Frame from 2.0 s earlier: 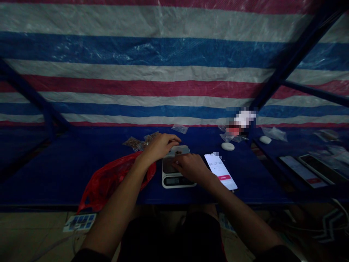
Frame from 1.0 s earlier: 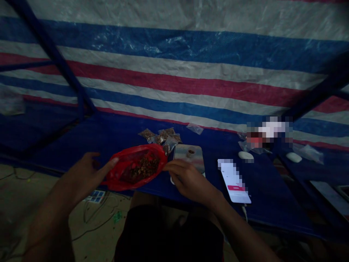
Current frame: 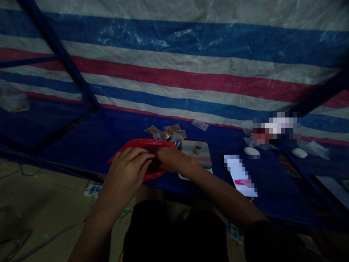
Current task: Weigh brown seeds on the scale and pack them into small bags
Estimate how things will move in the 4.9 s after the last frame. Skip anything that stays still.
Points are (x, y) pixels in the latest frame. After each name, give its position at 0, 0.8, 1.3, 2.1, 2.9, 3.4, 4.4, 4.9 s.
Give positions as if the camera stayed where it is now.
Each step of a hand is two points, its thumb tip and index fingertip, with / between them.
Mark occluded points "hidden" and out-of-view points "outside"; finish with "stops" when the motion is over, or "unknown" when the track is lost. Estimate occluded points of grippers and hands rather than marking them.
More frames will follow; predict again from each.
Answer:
red plastic bag of seeds: (143, 154) (156, 154) (156, 154) (156, 154) (156, 154) (143, 163) (150, 157) (150, 157)
left hand: (149, 160)/(154, 157) (154, 163)/(156, 163) (155, 160)/(156, 162) (185, 146)/(187, 147) (202, 138)/(207, 137) (151, 146)/(150, 147) (157, 161)/(156, 157) (155, 162)/(158, 161)
right hand: (160, 162)/(157, 159) (162, 158)/(161, 161) (199, 142)/(194, 143) (201, 144)/(199, 143) (218, 136)/(212, 135) (161, 160)/(157, 162) (162, 155)/(161, 158) (196, 140)/(192, 145)

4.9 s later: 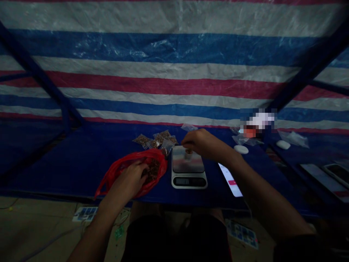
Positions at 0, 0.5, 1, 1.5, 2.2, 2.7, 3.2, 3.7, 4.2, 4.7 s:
left hand: (145, 174)/(148, 172) (144, 173)/(148, 173) (148, 168)/(152, 168) (189, 149)/(194, 150) (191, 150)/(195, 150) (190, 151)/(195, 147) (192, 143)/(196, 142) (186, 143)/(190, 144) (171, 187)/(171, 185) (180, 159)/(182, 160)
right hand: (183, 146)/(181, 152) (190, 149)/(188, 153) (191, 139)/(188, 143) (207, 142)/(203, 144) (206, 146)/(203, 148) (208, 147)/(203, 148) (207, 150)/(202, 151) (210, 160)/(205, 159) (204, 154)/(199, 155) (191, 149)/(187, 149)

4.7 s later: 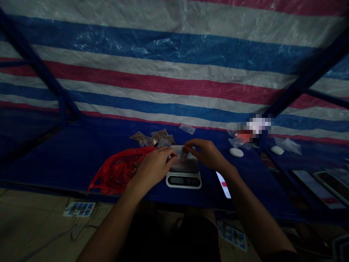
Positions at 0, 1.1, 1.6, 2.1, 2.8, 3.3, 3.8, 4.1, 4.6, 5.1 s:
right hand: (187, 148)/(183, 148) (194, 151)/(189, 152) (194, 144)/(189, 143) (201, 146)/(198, 146) (200, 149)/(196, 149) (196, 147)/(191, 147) (191, 149)/(186, 150) (192, 148)/(188, 150) (193, 149)/(190, 151) (192, 146)/(189, 147)

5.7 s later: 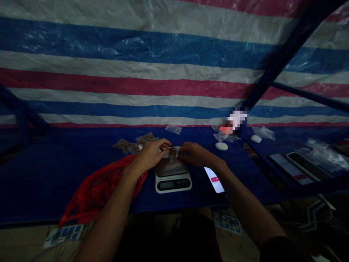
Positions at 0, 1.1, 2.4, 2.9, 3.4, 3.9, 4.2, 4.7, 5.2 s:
small clear cup: (172, 155) (172, 155) (169, 153) (158, 145) (158, 147) (156, 148) (152, 149) (148, 150) (174, 157)
small clear zip bag: (149, 151) (149, 151) (144, 149) (147, 151) (146, 151) (148, 154) (147, 154) (145, 154) (144, 158)
left hand: (167, 150)/(172, 147) (146, 146)/(147, 142) (148, 151)/(145, 143) (152, 154)/(150, 146) (151, 154)/(150, 146) (155, 159)/(152, 148) (154, 158)/(151, 145) (155, 161)/(149, 146) (145, 157)/(144, 150)
right hand: (181, 156)/(178, 158) (182, 145)/(178, 146) (170, 154)/(167, 149) (159, 151)/(154, 144) (158, 152)/(153, 149) (158, 155)/(152, 150) (152, 154)/(146, 151) (151, 155)/(139, 150) (175, 160)/(169, 150)

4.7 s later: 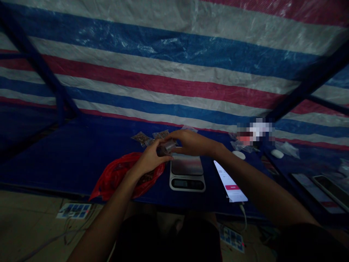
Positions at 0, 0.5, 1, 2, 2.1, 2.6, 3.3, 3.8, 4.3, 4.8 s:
red plastic bag of seeds: (123, 176) (123, 176) (123, 176) (123, 176) (123, 176) (123, 176) (123, 176) (123, 176) (132, 174) (134, 165)
small clear cup: (171, 146) (191, 156) (191, 156) hidden hidden hidden hidden hidden hidden hidden
small clear zip bag: (163, 149) (162, 152) (161, 149) (167, 150) (169, 155) (169, 160) (171, 164) (160, 144) (163, 140) (163, 140)
left hand: (173, 157)/(168, 142) (165, 151)/(163, 145) (167, 153)/(164, 144) (171, 153)/(167, 142) (173, 158)/(170, 148) (166, 155)/(165, 154) (168, 156)/(166, 157) (160, 133)/(158, 134) (124, 168)/(124, 165) (122, 159)/(119, 158)
right hand: (172, 150)/(162, 144) (192, 160)/(186, 149) (189, 148)/(187, 150) (176, 146)/(177, 148) (178, 150)/(179, 152) (176, 154)/(177, 156) (169, 157)/(170, 160) (166, 137)/(173, 139) (149, 162)/(155, 147) (159, 150)/(155, 148)

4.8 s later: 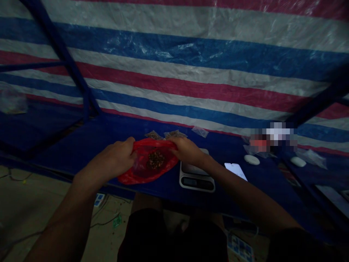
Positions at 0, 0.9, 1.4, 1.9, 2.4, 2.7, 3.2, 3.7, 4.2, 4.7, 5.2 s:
red plastic bag of seeds: (148, 160) (143, 163) (144, 164) (146, 166) (147, 167) (148, 167) (150, 168) (150, 167) (150, 170) (152, 169) (155, 166)
left hand: (138, 153)/(136, 153) (157, 149)/(153, 151) (157, 150)/(156, 148) (155, 153)/(156, 149) (155, 155)/(159, 146) (154, 154)/(159, 146) (156, 156)/(161, 146) (155, 155)/(160, 144) (150, 157)/(154, 153) (157, 162)/(159, 160) (161, 165)/(163, 163)
right hand: (171, 148)/(167, 146) (160, 166)/(160, 155) (152, 158)/(157, 155) (152, 156)/(153, 158) (154, 154)/(155, 155) (157, 155)/(157, 154) (157, 154)/(157, 153) (164, 155)/(158, 153) (164, 165)/(159, 161) (163, 159)/(161, 161) (177, 150)/(175, 154)

